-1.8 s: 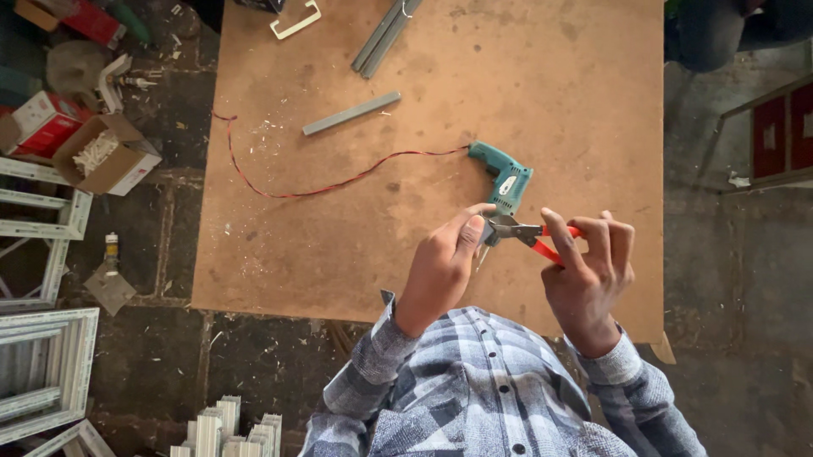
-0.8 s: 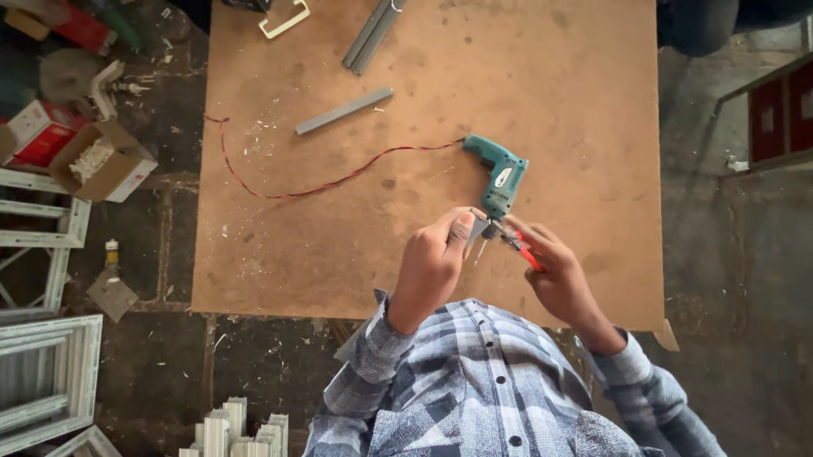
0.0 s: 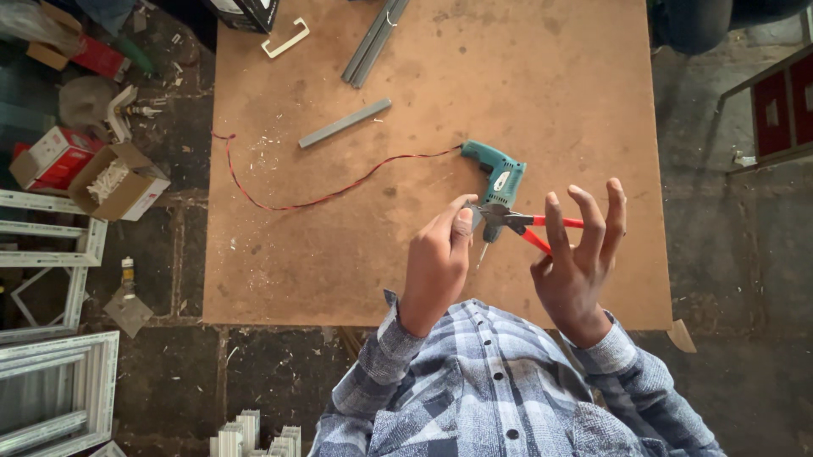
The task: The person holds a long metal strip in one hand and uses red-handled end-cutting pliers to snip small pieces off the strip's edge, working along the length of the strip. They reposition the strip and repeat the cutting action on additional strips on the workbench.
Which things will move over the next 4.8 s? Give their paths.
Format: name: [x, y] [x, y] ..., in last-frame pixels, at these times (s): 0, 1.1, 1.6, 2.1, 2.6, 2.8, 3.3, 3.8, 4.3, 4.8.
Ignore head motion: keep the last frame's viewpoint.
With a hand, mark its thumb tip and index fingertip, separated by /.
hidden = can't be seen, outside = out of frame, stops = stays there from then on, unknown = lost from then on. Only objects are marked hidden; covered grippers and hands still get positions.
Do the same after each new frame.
red-handled cutting pliers: [526, 225] [519, 187] [578, 181] [597, 227] [583, 223] [575, 227] [584, 220] [554, 249] [532, 268] [543, 258]
long grey metal strip: [474, 220] [488, 191] [440, 206] [496, 210] [485, 232] [485, 228] [471, 218] [484, 211] [439, 182] [425, 184]
left hand: [465, 211]/[473, 200] [492, 201]/[488, 195] [455, 182]/[449, 175] [526, 194]/[526, 161] [512, 215]/[532, 185] [511, 214]/[521, 201] [508, 211]/[517, 164] [514, 224]/[502, 183] [508, 217]/[499, 212] [497, 223]/[507, 218]
right hand: [559, 244]/[547, 197] [545, 202]/[524, 165] [546, 202]/[543, 144] [575, 270]/[581, 193] [612, 243]/[639, 177] [607, 248]/[629, 184] [551, 277]/[559, 188] [545, 282]/[564, 187] [542, 296]/[537, 212] [576, 282]/[570, 221]

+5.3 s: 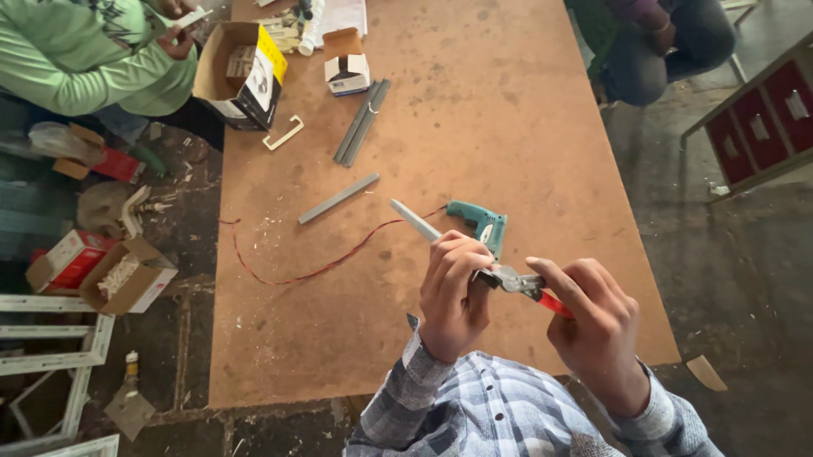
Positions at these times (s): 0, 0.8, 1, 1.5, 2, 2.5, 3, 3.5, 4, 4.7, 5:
long grey metal strip: [433, 235] [432, 235] [428, 237] [430, 239] [436, 240] [436, 242] [433, 247] [438, 246] [447, 247] [435, 251] [441, 250]
left hand: [487, 264]/[485, 258] [495, 260]/[491, 251] [494, 260]/[492, 251] [493, 264]/[493, 254] [496, 269]/[494, 263] [494, 268]/[496, 257] [492, 270]/[492, 256] [494, 265]/[493, 252] [495, 271]/[497, 255] [497, 275]/[500, 252] [500, 277]/[502, 255]
right hand: [565, 306]/[534, 258] [559, 303]/[533, 241] [574, 292]/[551, 239] [569, 293]/[549, 244] [554, 309]/[519, 259] [567, 300]/[543, 245] [567, 304]/[541, 246] [551, 320]/[512, 264] [556, 335]/[517, 263] [566, 309]/[541, 250] [543, 311]/[513, 277]

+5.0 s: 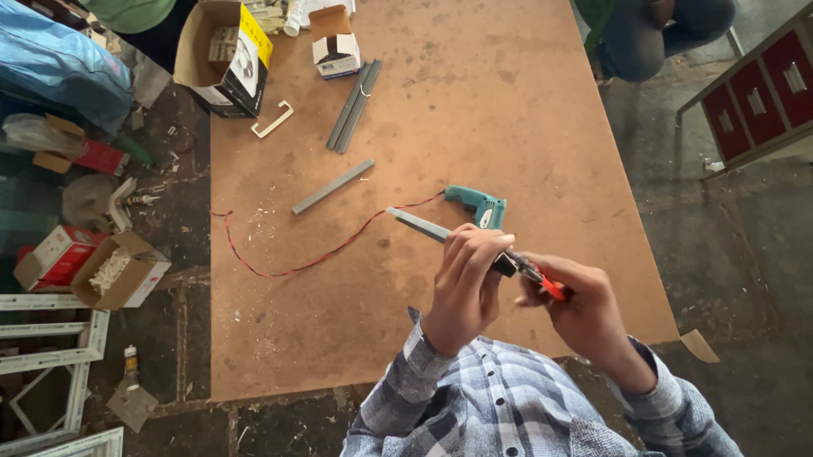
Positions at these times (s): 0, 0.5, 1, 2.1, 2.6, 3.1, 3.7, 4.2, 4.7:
red-handled cutting pliers: [537, 278] [536, 288] [535, 285] [516, 283] [529, 258] [534, 257] [544, 249] [535, 256] [536, 258]
long grey metal strip: [441, 234] [436, 233] [434, 233] [474, 300] [464, 298] [470, 279] [494, 279] [483, 273] [486, 276]
left hand: [503, 260]/[506, 237] [490, 255]/[492, 239] [492, 258]/[497, 243] [466, 284]/[464, 233] [464, 266]/[484, 237] [473, 264]/[496, 244] [491, 274]/[513, 253] [480, 263]/[504, 245] [484, 265]/[507, 252]
right hand: [547, 292]/[515, 259] [564, 321]/[524, 244] [565, 308]/[532, 242] [542, 282]/[521, 249] [553, 255]/[541, 234] [560, 249]/[539, 231] [564, 255]/[533, 218] [570, 266]/[538, 222] [566, 263]/[537, 226]

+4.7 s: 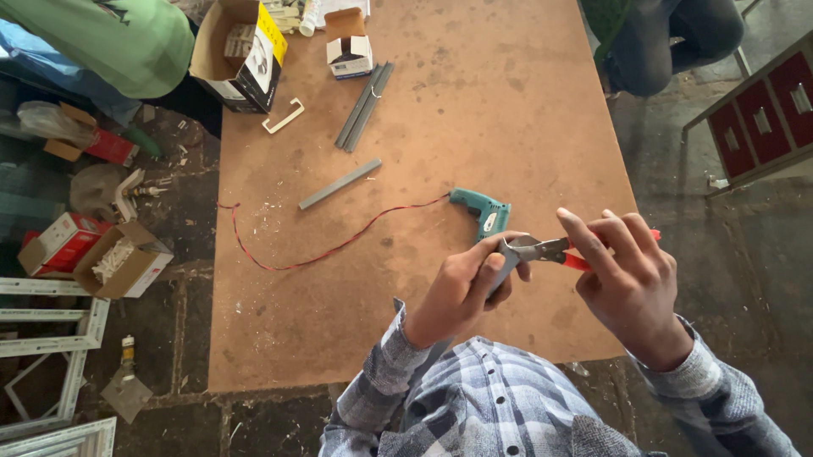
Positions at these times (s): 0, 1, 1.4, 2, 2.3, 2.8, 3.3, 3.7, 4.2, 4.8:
red-handled cutting pliers: [561, 251] [557, 260] [560, 258] [552, 255] [559, 251] [577, 245] [547, 247] [552, 248] [552, 244] [551, 241]
long grey metal strip: [500, 269] [500, 268] [503, 250] [500, 243] [503, 245] [508, 245] [494, 243] [493, 238] [503, 237] [500, 237]
left hand: [499, 254]/[526, 241] [500, 268]/[520, 247] [505, 264]/[508, 221] [501, 256]/[501, 212] [506, 260]/[504, 217] [505, 261]/[504, 218] [495, 258]/[494, 213] [496, 253]/[496, 212] [505, 253]/[507, 211] [506, 251]/[502, 207]
right hand: [597, 258]/[566, 210] [598, 271]/[565, 217] [597, 269]/[569, 213] [594, 263]/[564, 203] [599, 261]/[570, 206] [589, 255]/[559, 208] [583, 258]/[555, 201] [587, 260]/[555, 208] [591, 257]/[568, 196] [584, 259]/[551, 201]

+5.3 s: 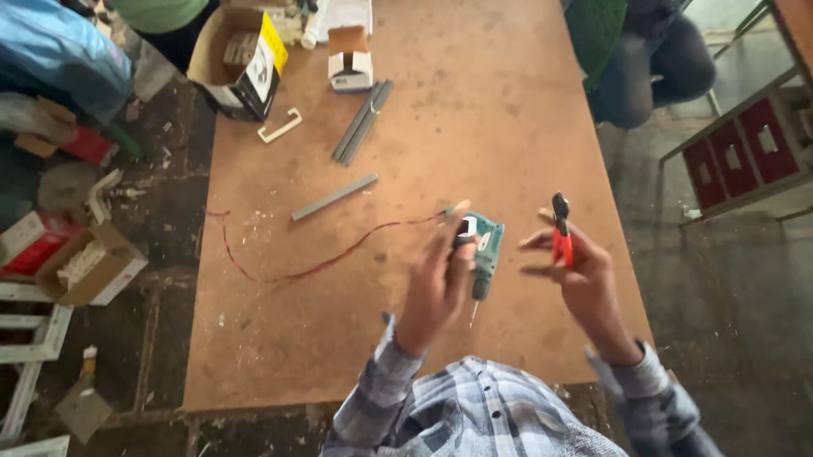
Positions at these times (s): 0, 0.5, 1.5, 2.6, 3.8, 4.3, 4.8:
red-handled cutting pliers: [561, 235] [502, 298] [494, 298] [506, 325] [502, 319] [497, 314] [496, 314]
long grey metal strip: [462, 239] [406, 278] [359, 304] [434, 323] [461, 277] [442, 281] [438, 281]
left hand: [466, 246]/[461, 207] [404, 284]/[406, 253] [218, 317]/[235, 280] [389, 276]/[399, 277] [494, 257]/[469, 274] [486, 271]/[464, 285] [487, 273]/[469, 283]
right hand: [550, 268]/[540, 207] [496, 332]/[470, 285] [473, 313]/[466, 286] [478, 331]/[471, 330] [514, 369]/[472, 313] [503, 355]/[467, 320] [507, 353]/[473, 320]

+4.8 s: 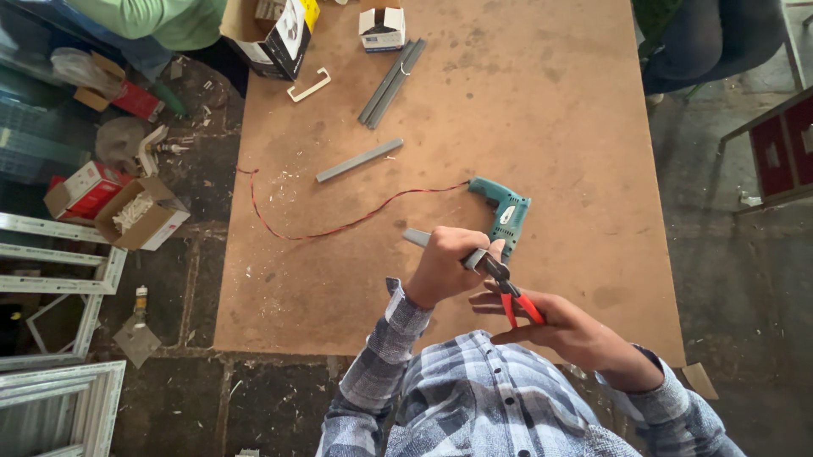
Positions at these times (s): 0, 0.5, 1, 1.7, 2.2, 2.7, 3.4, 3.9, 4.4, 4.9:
red-handled cutting pliers: [508, 288] [510, 287] [517, 289] [554, 310] [537, 275] [535, 269] [532, 274] [534, 276] [530, 276] [535, 282]
long grey metal strip: [451, 250] [449, 249] [441, 248] [464, 261] [442, 264] [444, 269] [442, 271] [442, 278] [432, 289] [432, 289]
left hand: [502, 246]/[483, 255] [501, 249]/[480, 256] [499, 250]/[482, 257] [494, 252]/[482, 269] [505, 250]/[485, 264] [511, 253]/[492, 265] [509, 253]/[487, 269] [509, 264]/[498, 269] [504, 262]/[489, 269] [506, 272]/[492, 275]
right hand: [515, 327]/[484, 292] [518, 323]/[495, 307] [526, 326]/[490, 288] [560, 356]/[540, 354] [562, 294]/[559, 230] [564, 285]/[565, 227] [559, 290]/[556, 231] [553, 292]/[545, 240] [545, 289]/[527, 257] [553, 296]/[530, 289]

